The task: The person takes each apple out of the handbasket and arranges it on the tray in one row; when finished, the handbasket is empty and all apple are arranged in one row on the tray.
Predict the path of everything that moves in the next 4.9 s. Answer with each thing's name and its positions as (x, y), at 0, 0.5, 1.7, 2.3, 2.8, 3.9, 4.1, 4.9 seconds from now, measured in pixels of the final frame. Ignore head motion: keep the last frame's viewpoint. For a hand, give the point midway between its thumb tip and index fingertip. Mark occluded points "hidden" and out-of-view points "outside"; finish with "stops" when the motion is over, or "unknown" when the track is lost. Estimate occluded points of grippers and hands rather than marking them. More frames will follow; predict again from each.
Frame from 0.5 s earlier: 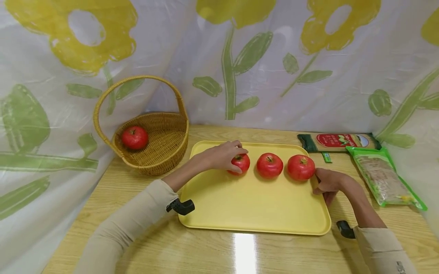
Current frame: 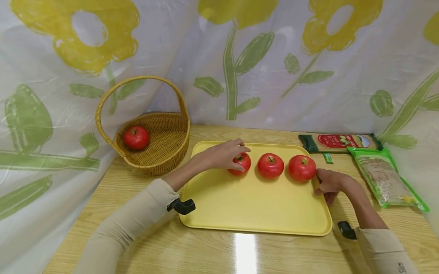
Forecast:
red apple: (136, 138) (136, 138) (136, 138) (136, 138) (141, 139) (141, 139) (143, 140) (146, 137)
left hand: (242, 160) (236, 156) (167, 121) (147, 127) (145, 135) (145, 136) (145, 139) (149, 136)

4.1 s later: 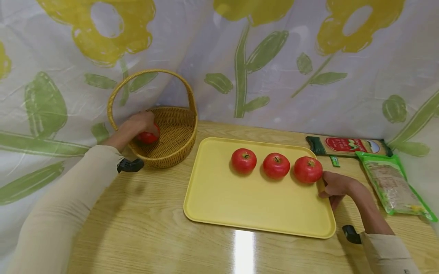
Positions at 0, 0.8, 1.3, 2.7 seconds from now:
red apple: (149, 132) (152, 129) (162, 123) (210, 152)
left hand: (151, 133) (154, 129) (166, 121) (211, 153)

